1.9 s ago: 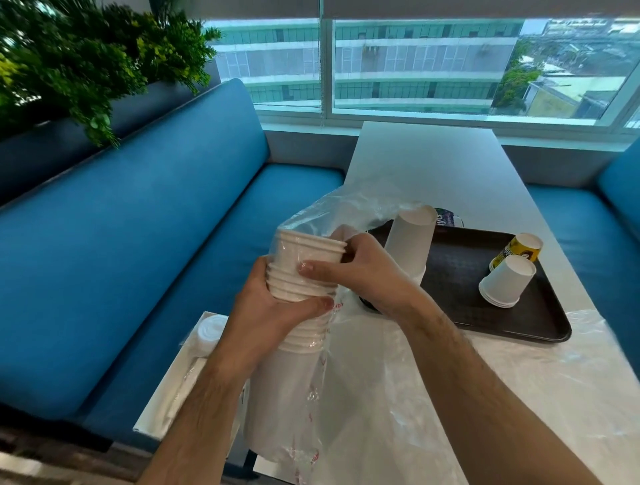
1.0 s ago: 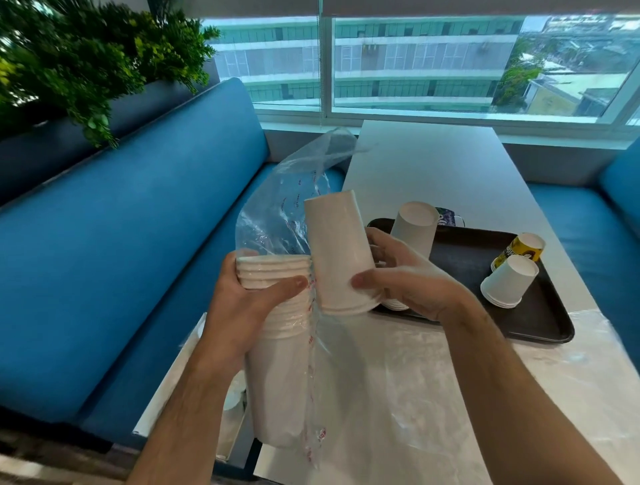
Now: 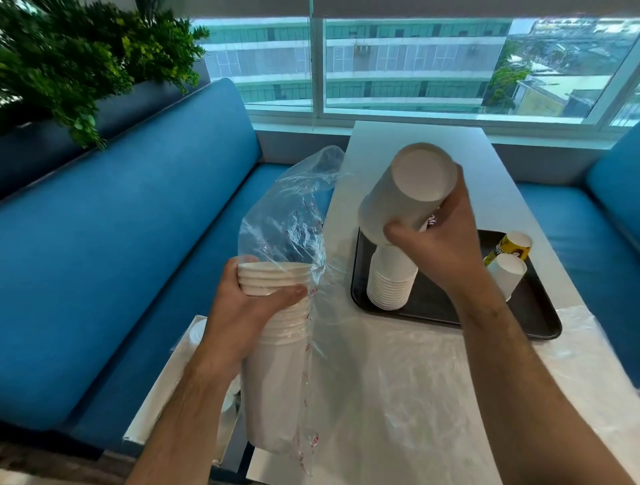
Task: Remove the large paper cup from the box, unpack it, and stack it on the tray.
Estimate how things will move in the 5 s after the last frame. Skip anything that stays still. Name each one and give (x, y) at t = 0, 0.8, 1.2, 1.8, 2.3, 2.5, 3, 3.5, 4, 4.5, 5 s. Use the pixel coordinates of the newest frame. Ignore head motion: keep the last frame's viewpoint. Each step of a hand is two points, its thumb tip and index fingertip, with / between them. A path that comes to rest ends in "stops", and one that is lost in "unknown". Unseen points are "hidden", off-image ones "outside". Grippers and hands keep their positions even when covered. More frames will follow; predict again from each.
clear plastic cup sleeve: (285, 290) (284, 287) (285, 285) (293, 293) (292, 297) (296, 297) (294, 293) (292, 299) (281, 292) (287, 275) (286, 286)
stack of large white paper cups: (274, 360) (277, 356) (274, 352) (280, 355) (282, 353) (290, 352) (274, 339) (273, 346) (264, 348) (276, 339) (274, 340)
large white paper cup: (407, 196) (400, 225) (400, 230) stops
large white paper cup: hidden hidden hidden (292, 268) (294, 261) (294, 262) (294, 245) (302, 239) (336, 226) (343, 246) (406, 174)
left hand: (305, 294)/(267, 260) (313, 293)/(270, 258) (310, 289)/(269, 256) (330, 301)/(283, 257) (325, 297)/(288, 257) (331, 297)/(291, 258) (323, 304)/(276, 240) (325, 302)/(284, 251) (305, 295)/(267, 258) (308, 283)/(273, 250) (307, 287)/(271, 251)
right hand: (387, 223)/(422, 163) (395, 245)/(403, 204) (394, 238)/(431, 193) (318, 284)/(312, 278) (308, 268)/(317, 268) (297, 272)/(315, 268) (306, 253)/(323, 261) (310, 241)/(330, 242) (371, 219)/(370, 174) (329, 280)/(337, 236) (366, 215)/(420, 163)

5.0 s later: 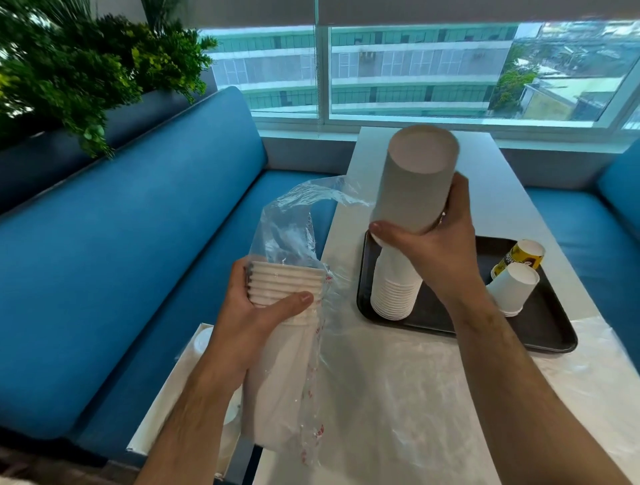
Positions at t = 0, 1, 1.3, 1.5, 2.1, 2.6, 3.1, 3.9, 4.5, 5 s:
clear plastic cup sleeve: (290, 300) (286, 302) (296, 301) (300, 305) (299, 325) (289, 326) (279, 322) (282, 309) (276, 319) (277, 316)
stack of large white paper cups: (278, 356) (277, 358) (285, 361) (288, 360) (287, 373) (275, 379) (268, 368) (275, 358) (270, 361) (270, 361)
large white paper cup: (414, 187) (409, 234) stops
large white paper cup: hidden hidden hidden hidden (297, 281) (330, 252) (329, 267) (350, 276) (393, 222) (434, 175)
left hand: (312, 301)/(275, 263) (307, 305)/(271, 264) (320, 307)/(280, 269) (332, 304)/(291, 267) (331, 330)/(288, 286) (319, 333)/(281, 291) (308, 321)/(268, 282) (307, 309)/(273, 271) (301, 310)/(267, 275) (300, 311)/(267, 275)
right hand: (372, 226)/(428, 173) (374, 259)/(428, 228) (375, 254)/(377, 245) (328, 285)/(321, 275) (320, 285)/(316, 288) (355, 237)/(364, 251) (360, 294)/(348, 251) (357, 310)/(340, 262) (382, 247)/(390, 205) (425, 214)/(444, 150)

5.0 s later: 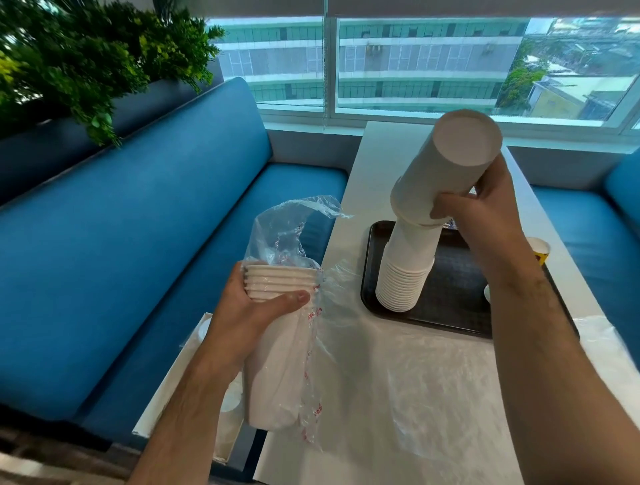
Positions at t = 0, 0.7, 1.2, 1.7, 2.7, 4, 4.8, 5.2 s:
clear plastic cup sleeve: (285, 305) (286, 306) (290, 307) (303, 298) (304, 297) (285, 279) (277, 279) (279, 278)
stack of large white paper cups: (278, 348) (280, 349) (283, 350) (299, 346) (290, 344) (278, 339) (269, 335) (270, 334)
large white paper cup: (445, 168) (420, 206) (419, 219) (417, 224) stops
large white paper cup: hidden hidden hidden hidden (304, 262) (357, 277) (422, 215) (469, 147)
left hand: (309, 300)/(275, 265) (311, 301)/(278, 266) (318, 304)/(283, 267) (335, 306)/(286, 266) (332, 318)/(295, 268) (310, 298)/(269, 258) (296, 295)/(259, 261) (299, 295)/(260, 258)
right hand: (434, 207)/(455, 144) (397, 216)/(426, 181) (402, 226)/(439, 196) (327, 287)/(316, 266) (321, 270)/(317, 268) (355, 308)/(352, 252) (393, 234)/(433, 193) (426, 175)/(506, 127)

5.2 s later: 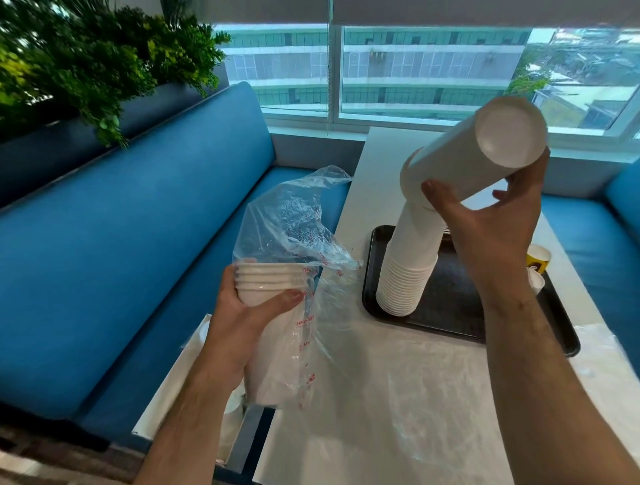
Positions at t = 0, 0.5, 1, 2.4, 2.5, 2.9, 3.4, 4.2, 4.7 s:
clear plastic cup sleeve: (283, 280) (285, 281) (296, 281) (303, 296) (300, 296) (287, 296) (292, 302) (279, 305) (284, 303)
stack of large white paper cups: (273, 335) (276, 335) (287, 335) (281, 351) (279, 351) (273, 344) (283, 347) (266, 345) (271, 345)
large white paper cup: (472, 155) (426, 206) (427, 216) stops
large white paper cup: hidden hidden hidden (322, 257) (323, 255) (341, 266) (354, 270) (403, 231) (452, 156)
left hand: (303, 297)/(264, 260) (305, 298)/(266, 260) (318, 298)/(269, 262) (328, 314)/(279, 273) (325, 309)/(276, 268) (310, 301)/(264, 266) (315, 302)/(273, 266) (293, 300)/(254, 267) (298, 301)/(261, 265)
right hand: (429, 181)/(508, 136) (402, 218)/(455, 183) (406, 226)/(459, 201) (339, 243)/(357, 256) (350, 244)/(365, 241) (367, 306)/(350, 247) (332, 297)/(355, 233) (391, 262)/(390, 223) (404, 185)/(472, 124)

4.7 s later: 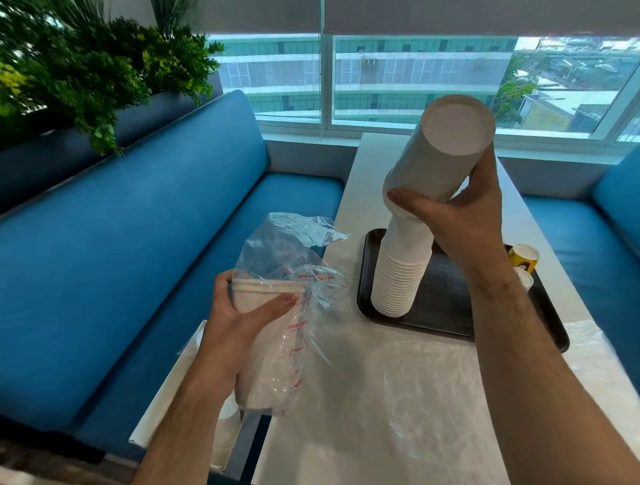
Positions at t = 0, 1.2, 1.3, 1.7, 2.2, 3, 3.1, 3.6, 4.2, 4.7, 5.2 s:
clear plastic cup sleeve: (280, 305) (291, 295) (292, 296) (291, 301) (296, 310) (282, 312) (284, 310) (298, 303) (284, 296) (286, 297) (291, 295)
stack of large white paper cups: (267, 346) (280, 334) (282, 334) (275, 337) (291, 304) (322, 274) (324, 284) (335, 281) (402, 178) (442, 150) (418, 196)
large white paper cup: (438, 160) (415, 208) (415, 208) (415, 208) (415, 208) (415, 208) (415, 208) (415, 208) (415, 208) (415, 208) hidden
left hand: (294, 302)/(257, 269) (312, 299)/(279, 269) (317, 301)/(283, 269) (318, 310)/(279, 268) (318, 331)/(283, 275) (300, 310)/(268, 271) (299, 304)/(271, 269) (311, 292)/(293, 267) (295, 292)/(274, 268) (306, 287)/(274, 262) (305, 288)/(283, 258)
right hand: (393, 188)/(455, 130) (342, 263)/(336, 264) (330, 261)/(318, 262) (314, 287)/(303, 284) (314, 266)/(314, 270) (353, 279)/(344, 229) (352, 304)/(334, 256) (321, 308)/(329, 248) (375, 213)/(418, 153) (420, 178)/(483, 114) (409, 211)/(450, 162)

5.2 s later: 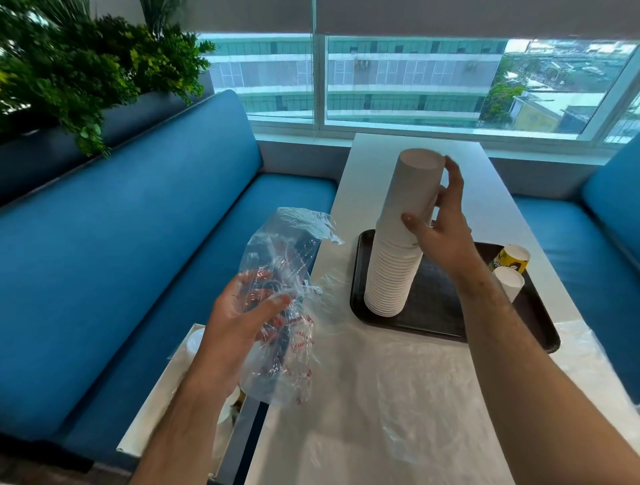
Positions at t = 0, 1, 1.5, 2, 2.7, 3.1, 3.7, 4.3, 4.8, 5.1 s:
clear plastic cup sleeve: (281, 300) (248, 252) (279, 292) (289, 278) (247, 239) (277, 249) (304, 279) (315, 285) stops
left hand: (295, 293)/(272, 262) (245, 250)/(248, 251) (238, 252)/(251, 260) (230, 243)/(231, 231) (190, 221)/(188, 223) unknown
right hand: (400, 212)/(442, 163) (307, 299)/(293, 290) (352, 280)/(362, 318) (403, 278)/(381, 294) (411, 290)/(412, 235) (436, 297)/(428, 240) (446, 296)/(434, 254) (457, 311)/(447, 257) (462, 317)/(453, 252) (459, 329)/(449, 247)

